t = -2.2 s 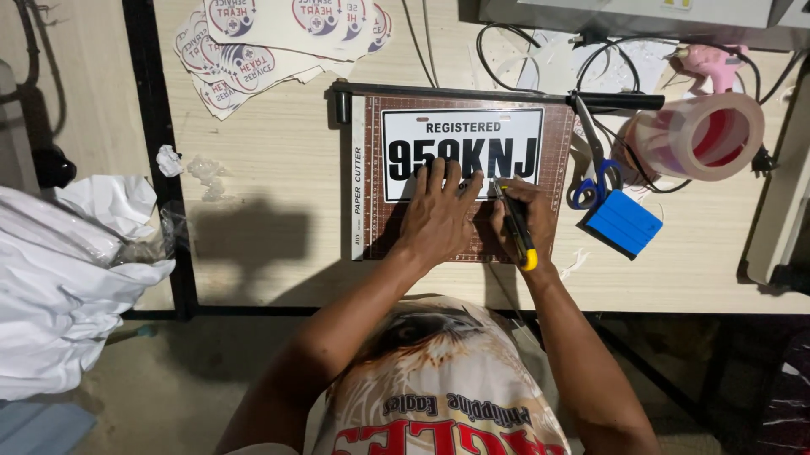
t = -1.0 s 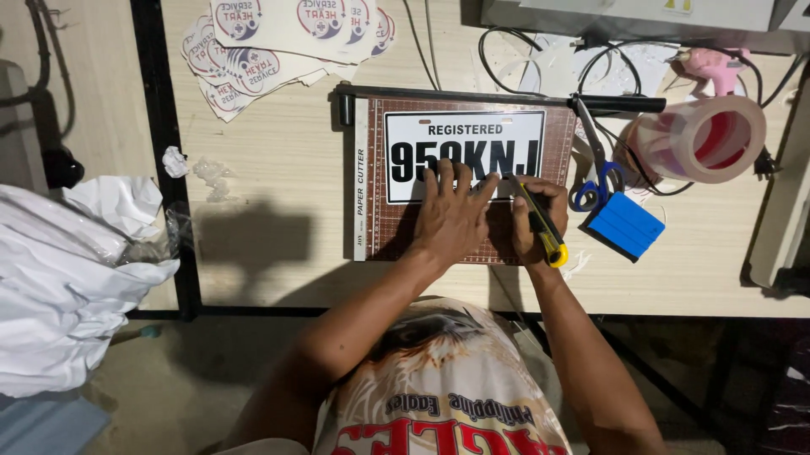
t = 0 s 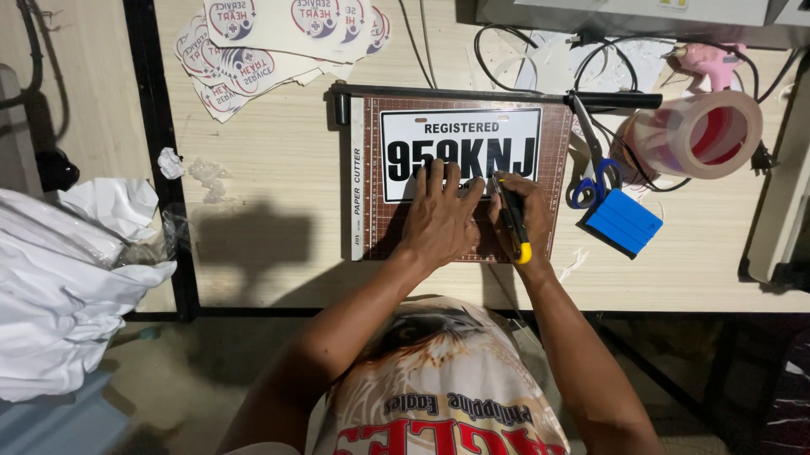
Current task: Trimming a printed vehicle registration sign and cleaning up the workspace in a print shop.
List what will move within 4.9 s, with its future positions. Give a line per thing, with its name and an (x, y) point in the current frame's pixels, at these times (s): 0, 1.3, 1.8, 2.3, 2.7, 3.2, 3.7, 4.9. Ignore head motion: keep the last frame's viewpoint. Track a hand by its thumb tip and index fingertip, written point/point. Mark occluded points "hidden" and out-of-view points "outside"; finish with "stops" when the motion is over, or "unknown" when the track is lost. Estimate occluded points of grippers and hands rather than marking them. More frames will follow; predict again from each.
yellow and black utility knife: (513, 221) (533, 216) (521, 224) (515, 226) (534, 219) (542, 218) (544, 215) (569, 199)
left hand: (467, 222)/(477, 178) (473, 213)/(486, 172) (468, 218)/(478, 176) (468, 219)/(479, 175) (474, 214)/(487, 168) (469, 219)/(488, 178) (507, 234)/(509, 220) (379, 188)/(374, 167)
right hand: (494, 194)/(509, 185) (515, 189)/(530, 179) (499, 197)/(513, 186) (499, 196)/(508, 184) (513, 194)/(527, 184) (519, 193)/(533, 184) (521, 189)/(534, 179) (554, 174)/(579, 160)

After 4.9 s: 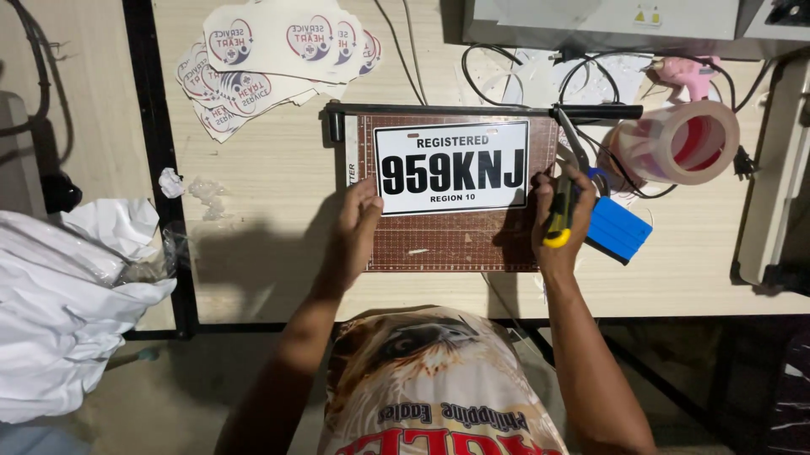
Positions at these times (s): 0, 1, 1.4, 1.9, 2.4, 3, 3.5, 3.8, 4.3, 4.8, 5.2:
white 959KNJ registration sign: (452, 167) (430, 163) (428, 161) (438, 155) (449, 146) (473, 146) (483, 154) (482, 153) (481, 153) (479, 140) (504, 149)
yellow and black utility knife: (561, 210) (577, 225) (586, 227) (586, 217) (576, 205) (618, 281) stops
left hand: (377, 203)/(372, 182) (359, 176)/(367, 161) (355, 176)/(363, 159) (357, 169)/(364, 151) (357, 163)/(365, 145) (374, 156)/(398, 138) (388, 165)/(414, 147) (388, 171)/(417, 150) (400, 191)/(417, 174) (373, 150)/(389, 136) (423, 71)/(429, 69)
right hand: (546, 186)/(569, 172) (566, 205)/(573, 184) (565, 218)/(575, 197) (584, 207)/(597, 185) (553, 211)/(567, 190) (598, 166)/(604, 140) (522, 168)/(611, 112) (526, 156)/(610, 107) (515, 161)/(618, 104) (585, 141)/(579, 123) (576, 174)/(567, 159)

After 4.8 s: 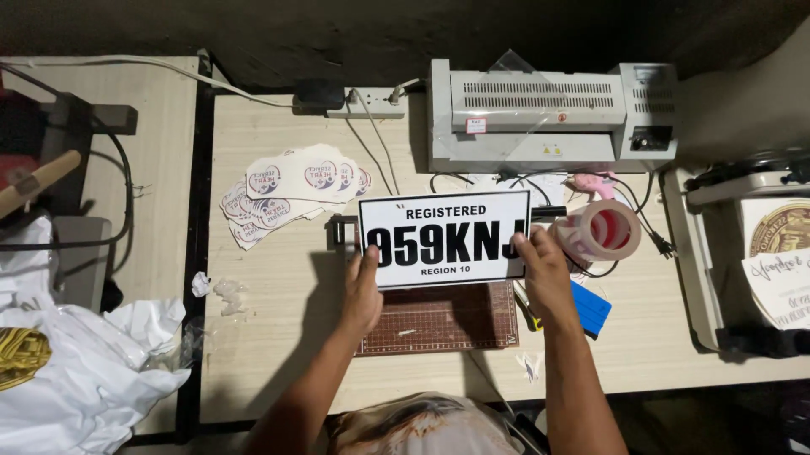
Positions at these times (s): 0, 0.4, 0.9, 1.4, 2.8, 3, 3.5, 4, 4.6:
white 959KNJ registration sign: (445, 240) (471, 249) (460, 272) (466, 269) (467, 258) stops
clear plastic sleeve with small label: (506, 110) (506, 110) (506, 110) (498, 111) (437, 271) (435, 271) (435, 273) (428, 276) (427, 266)
left hand: (365, 253)/(378, 243) (399, 197)/(404, 196) (449, 162)/(485, 150) (469, 155)/(480, 151) (390, 304)/(392, 304) (430, 309)/(432, 282) (416, 302)/(412, 278) (407, 303)/(409, 272) (447, 289)/(450, 266)
right hand: (520, 234)/(516, 223) (530, 263)/(522, 253) (519, 284)/(512, 271) (519, 279)/(514, 269) (469, 282)/(475, 273) (472, 282)/(475, 276) (469, 284)/(471, 283) (495, 269)/(494, 271) (488, 276)/(484, 278)

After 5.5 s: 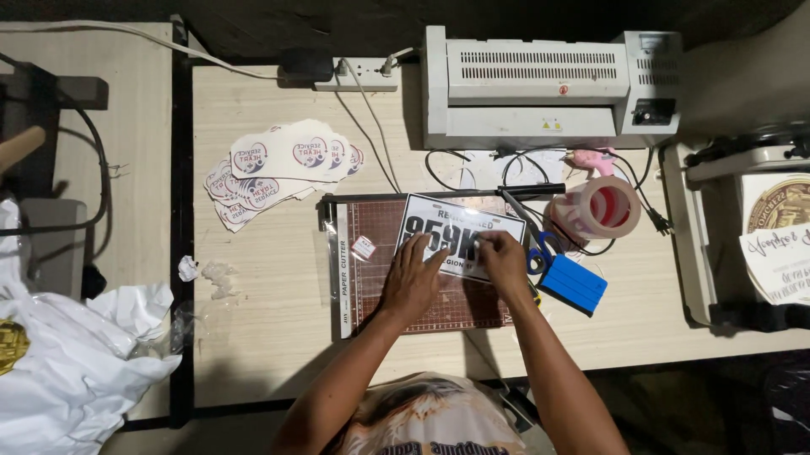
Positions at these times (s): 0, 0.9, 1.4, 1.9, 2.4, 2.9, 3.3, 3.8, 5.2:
clear plastic sleeve with small label: (420, 245) (414, 227) (415, 226) (423, 221) (445, 210) (449, 220) (439, 224) (440, 225) (432, 223)
left hand: (436, 269)/(445, 248) (423, 273)/(428, 245) (417, 270)/(426, 252) (412, 253)/(422, 243) (409, 252)/(424, 237) (433, 260)/(435, 253) (457, 275)/(449, 259) (459, 265)/(452, 253) (424, 258)/(428, 229)
right hand: (480, 243)/(481, 238) (454, 268)/(460, 244) (450, 268)/(458, 249) (452, 268)/(458, 252) (482, 255)/(487, 240) (478, 252)/(488, 251) (481, 255)/(492, 247) (478, 255)/(492, 243) (489, 260)/(494, 250)

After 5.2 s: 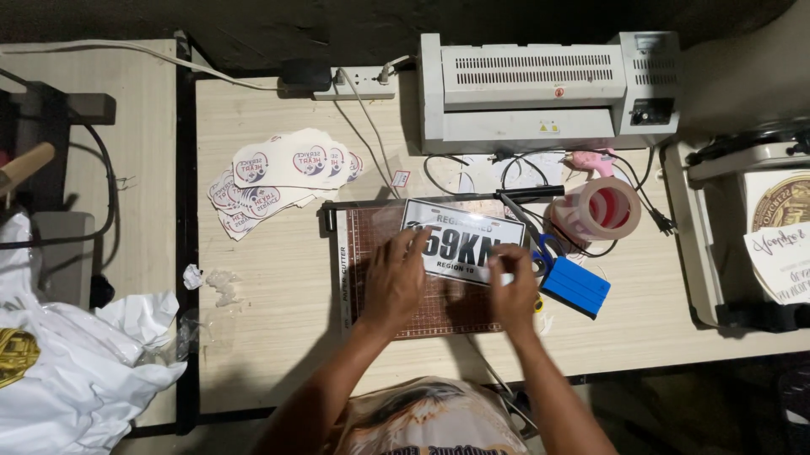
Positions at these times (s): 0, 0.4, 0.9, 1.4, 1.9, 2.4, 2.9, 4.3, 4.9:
white 959KNJ registration sign: (461, 244) (462, 245) (522, 268) (494, 277) (511, 290) (474, 273) (465, 272) (452, 269) (438, 266)
clear plastic sleeve with small label: (428, 225) (379, 199) (368, 221) (383, 240) (383, 243) (373, 243) (371, 233) (360, 234) (362, 247)
left hand: (421, 259)/(424, 231) (393, 231)/(393, 202) (390, 243)/(404, 217) (398, 256)/(401, 243) (403, 264)/(402, 240) (400, 262)/(399, 242) (384, 269)/(367, 250) (384, 270)/(379, 250) (404, 280)/(404, 264)
right hand: (487, 260)/(492, 250) (510, 249)/(523, 252) (595, 260)/(591, 247) (556, 267)/(553, 259) (578, 281)/(574, 271) (533, 268)/(531, 263) (526, 275)/(524, 268) (514, 280)/(508, 272) (499, 282)/(496, 268)

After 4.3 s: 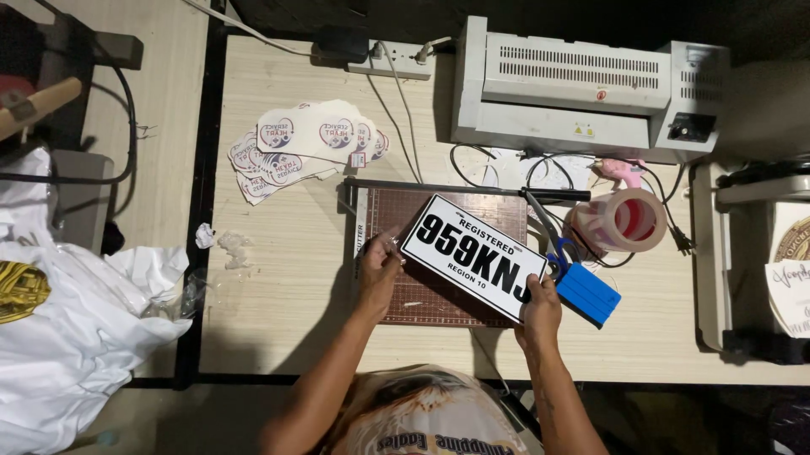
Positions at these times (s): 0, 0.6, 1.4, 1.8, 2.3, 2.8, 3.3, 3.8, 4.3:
white 959KNJ registration sign: (472, 258) (459, 253) (445, 246) (428, 232) (435, 232) (420, 216) stops
clear plastic sleeve with small label: (385, 211) (386, 225) (425, 246) (428, 237) (435, 237) (422, 225) stops
left hand: (405, 250)/(401, 230) (424, 262)/(426, 247) (443, 297)/(453, 280) (451, 314)/(448, 307) (447, 302)/(465, 285) (393, 310)/(408, 307) (404, 285)/(388, 250) (400, 268)/(393, 238) (399, 262)/(391, 237)
right hand: (533, 276)/(527, 268) (518, 277)/(516, 262) (492, 284)/(480, 268) (466, 280)/(488, 276) (499, 260)/(509, 245) (476, 298)/(468, 288) (465, 284)/(472, 261) (463, 261)/(470, 245) (460, 257)/(471, 239)

